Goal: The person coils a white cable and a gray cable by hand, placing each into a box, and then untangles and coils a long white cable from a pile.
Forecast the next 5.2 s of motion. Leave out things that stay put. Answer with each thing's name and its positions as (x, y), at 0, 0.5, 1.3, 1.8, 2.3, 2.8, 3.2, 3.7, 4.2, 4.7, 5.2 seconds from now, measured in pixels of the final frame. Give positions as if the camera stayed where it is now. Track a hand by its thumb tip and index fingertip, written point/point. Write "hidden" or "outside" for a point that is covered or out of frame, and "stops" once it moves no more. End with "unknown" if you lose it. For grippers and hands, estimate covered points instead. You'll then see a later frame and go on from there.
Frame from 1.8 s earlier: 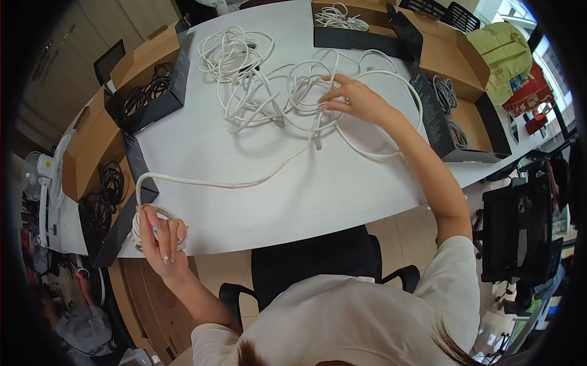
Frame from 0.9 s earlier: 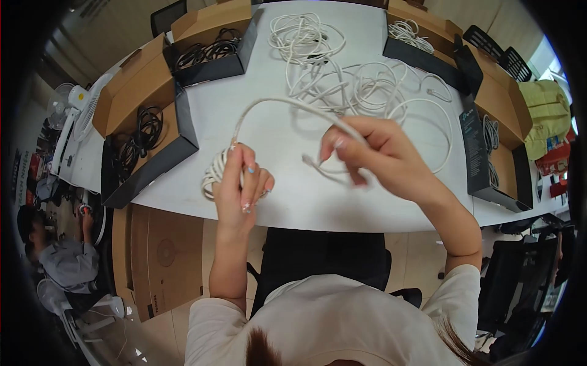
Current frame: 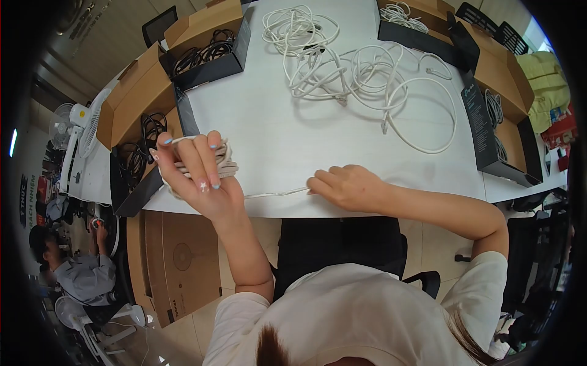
white network cable: (211, 165) (311, 176) (289, 147) (324, 157) (352, 171) (360, 199) (358, 258) (346, 228) (353, 156) (366, 179) (367, 163)
left hand: (154, 151)/(170, 137) (353, 195)/(354, 181) (263, 124)/(254, 125) (287, 171)/(276, 177) (337, 211)/(323, 217) (358, 250)/(353, 272) (363, 294)/(365, 305) (351, 265)/(343, 218) (315, 135)/(339, 143) (332, 143)/(359, 166) (335, 139)/(355, 152)
right hand: (320, 194)/(323, 187) (395, 151)/(403, 141) (350, 178)/(354, 171) (370, 177)/(374, 168) (369, 196)/(372, 162) (374, 228)/(387, 183) (381, 279)/(380, 260) (376, 247)/(373, 218) (386, 187)/(380, 161) (454, 273)/(441, 256) (401, 183)/(407, 170)

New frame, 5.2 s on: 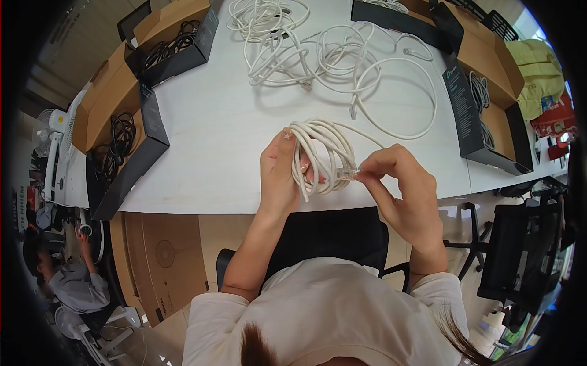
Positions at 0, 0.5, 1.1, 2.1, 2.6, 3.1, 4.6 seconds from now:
white network cable: (321, 156) (313, 147) (318, 150) (312, 142) (313, 132) (305, 133) (306, 140)
left hand: (284, 130)/(311, 142) (285, 139)/(303, 137) (281, 140)/(308, 134) (283, 126)/(300, 131) (284, 122)/(295, 123) (278, 122)/(293, 125) (297, 137)/(288, 134)
right hand: (363, 178)/(367, 163) (339, 161)/(356, 135) (340, 161)/(342, 116) (372, 129)/(353, 140) (362, 131)/(349, 140) (326, 155)/(335, 152) (323, 172)/(337, 115)

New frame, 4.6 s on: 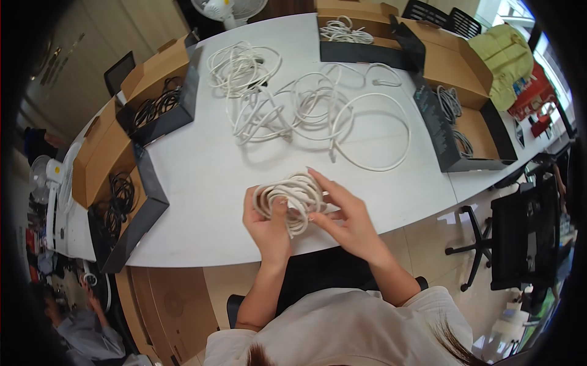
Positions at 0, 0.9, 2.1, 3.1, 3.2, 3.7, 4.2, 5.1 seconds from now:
white network cable: (290, 197) (383, 53) (383, 38) stops
tangled white cable: (301, 108) (301, 108) (301, 108) (301, 108) (301, 108) (330, 114) (345, 91) (365, 74)
left hand: (282, 194)/(275, 191) (355, 223)/(352, 211) (349, 212)/(351, 201) (336, 218)/(333, 211) (301, 204)/(297, 197) (247, 139)/(250, 128) (214, 146)/(212, 141) (345, 203)/(364, 184)
right hand: (309, 220)/(314, 168) (392, 47)/(388, 50) (379, 33)/(386, 41) (344, 155)/(341, 135) (342, 162)/(342, 144) (380, 132)/(381, 125) (403, 70)/(403, 73) (403, 58)/(402, 60)

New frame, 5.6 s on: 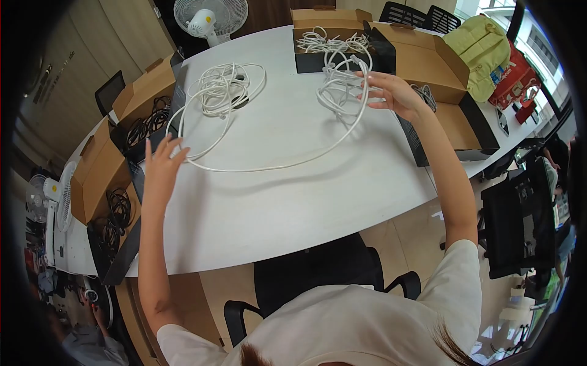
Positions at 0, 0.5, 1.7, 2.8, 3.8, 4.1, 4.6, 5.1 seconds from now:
tangled white cable: (344, 84) (349, 100) (353, 95) (356, 89) (329, 128) (331, 135) (317, 131) (280, 103)
left hand: (178, 161)/(183, 148) (343, 181)/(338, 164) (201, 101)/(205, 92) (245, 136)/(244, 121) (274, 135)/(279, 124) (301, 124)/(300, 118) (290, 124)/(289, 122) (249, 105)/(251, 105)
right hand: (368, 75)/(357, 76) (325, 92)/(319, 94) (365, 118)/(362, 102) (337, 143)/(340, 115) (336, 195)/(328, 182) (361, 165)/(354, 156) (359, 115)/(354, 109) (354, 106)/(355, 108)

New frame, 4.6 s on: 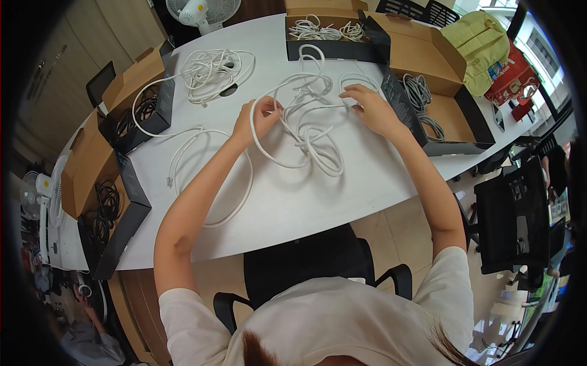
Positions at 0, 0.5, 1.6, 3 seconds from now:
tangled white cable: (307, 119) (268, 90) (286, 61) (262, 124)
left hand: (279, 111)/(277, 110) (237, 92)/(238, 92) (262, 95)/(261, 88) (203, 148)/(237, 128)
right hand: (350, 103)/(345, 96) (345, 93)/(346, 96) (370, 33)/(360, 43) (268, 227)/(251, 217)

